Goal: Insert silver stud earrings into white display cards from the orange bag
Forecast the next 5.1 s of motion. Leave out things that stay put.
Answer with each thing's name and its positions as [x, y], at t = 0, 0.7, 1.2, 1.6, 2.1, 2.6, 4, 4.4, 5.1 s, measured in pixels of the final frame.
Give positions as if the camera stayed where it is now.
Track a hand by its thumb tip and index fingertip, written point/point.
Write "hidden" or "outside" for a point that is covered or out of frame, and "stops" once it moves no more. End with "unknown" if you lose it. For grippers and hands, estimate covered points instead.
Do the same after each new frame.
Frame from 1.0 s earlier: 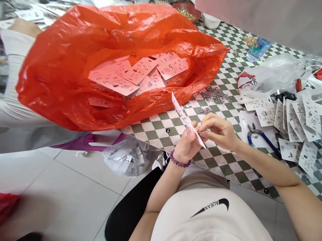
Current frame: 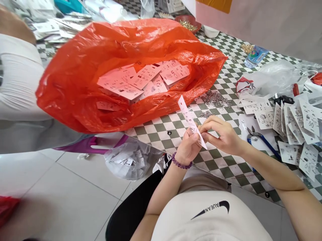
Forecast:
white earring display card: [192, 122] [191, 122] [193, 122] [194, 123] [193, 113] [205, 143] [174, 108] stops
left hand: [200, 134]/[196, 131] [196, 134]/[195, 128] [195, 133]/[196, 128] [198, 132]/[198, 127] [193, 125]/[193, 119] [194, 132]/[190, 127] [179, 123]/[177, 122] [178, 123]/[177, 121] [178, 123]/[177, 119]
right hand: [201, 133]/[200, 135] [200, 135]/[197, 137] [202, 135]/[198, 136] [202, 132]/[200, 136] [212, 116]/[207, 114] [218, 131]/[215, 135] [207, 113]/[210, 96] [217, 113]/[215, 104] [218, 101]/[214, 104]

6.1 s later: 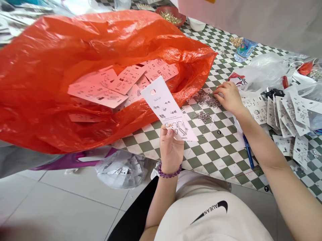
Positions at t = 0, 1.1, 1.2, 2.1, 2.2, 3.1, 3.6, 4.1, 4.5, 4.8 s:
white earring display card: [168, 110] [167, 110] [167, 109] [168, 110] [168, 110] [169, 131] [167, 129] [167, 130] [167, 137] [168, 136]
small silver earring: hidden hidden hidden [220, 95] [220, 96] [190, 134] [187, 135] [187, 135] [187, 138] [187, 137]
left hand: [170, 130]/[168, 126] [171, 129]/[169, 126] [171, 129]/[169, 125] [171, 128]/[169, 125] [171, 128]/[169, 125] [189, 134]/[187, 133] [188, 135]/[185, 132] [185, 139]/[185, 136] [182, 141]/[184, 140] [183, 141]/[184, 141]
right hand: [215, 93]/[211, 95] [214, 98]/[213, 100] [214, 98]/[214, 101] [220, 89]/[221, 93] [220, 88]/[222, 92] [193, 128]/[193, 134] [192, 136]/[191, 139] [191, 132]/[192, 139] [190, 134]/[191, 141] [190, 135]/[192, 142]

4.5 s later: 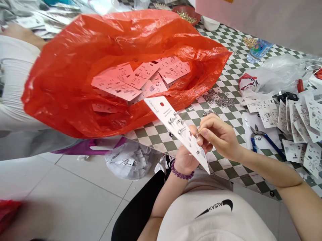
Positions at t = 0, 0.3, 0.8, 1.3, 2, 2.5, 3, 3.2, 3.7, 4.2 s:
white earring display card: [179, 131] [179, 130] [179, 132] [186, 133] [200, 106] [205, 135] [197, 147] [200, 150] [201, 148] [206, 156]
left hand: [194, 135]/[194, 136] [195, 136]/[193, 136] [199, 137]/[194, 137] [203, 138]/[197, 136] [190, 131]/[174, 119] [196, 126]/[203, 123] [192, 125]/[195, 132] [197, 127]/[198, 134] [199, 125]/[200, 132] [197, 142]/[199, 139]
right hand: [201, 130]/[201, 136] [200, 131]/[202, 138] [200, 132]/[200, 138] [201, 133]/[203, 140] [210, 123]/[212, 128] [206, 133]/[209, 138] [211, 131]/[209, 143] [210, 124]/[210, 141] [209, 121]/[210, 133] [203, 133]/[208, 141]

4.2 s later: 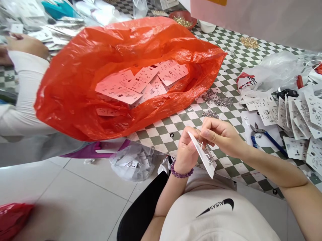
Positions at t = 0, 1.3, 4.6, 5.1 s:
right hand: [200, 131]/[205, 139] [196, 134]/[206, 141] [198, 144]/[197, 145] [198, 145]/[198, 146]

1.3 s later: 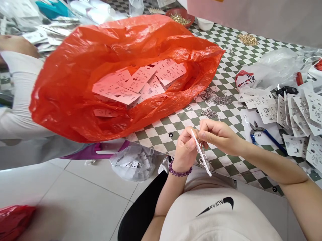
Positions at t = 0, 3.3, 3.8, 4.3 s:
white earring display card: [201, 153] hidden hidden [203, 162]
right hand: [194, 134]/[205, 140] [196, 143]/[196, 144] [197, 144]/[197, 146] [200, 146]/[202, 149]

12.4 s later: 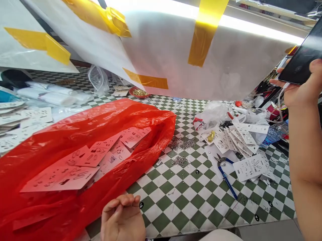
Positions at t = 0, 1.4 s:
black smartphone: [303, 57] [291, 88]
right hand: [308, 66]/[287, 57] [289, 102]/[289, 92]

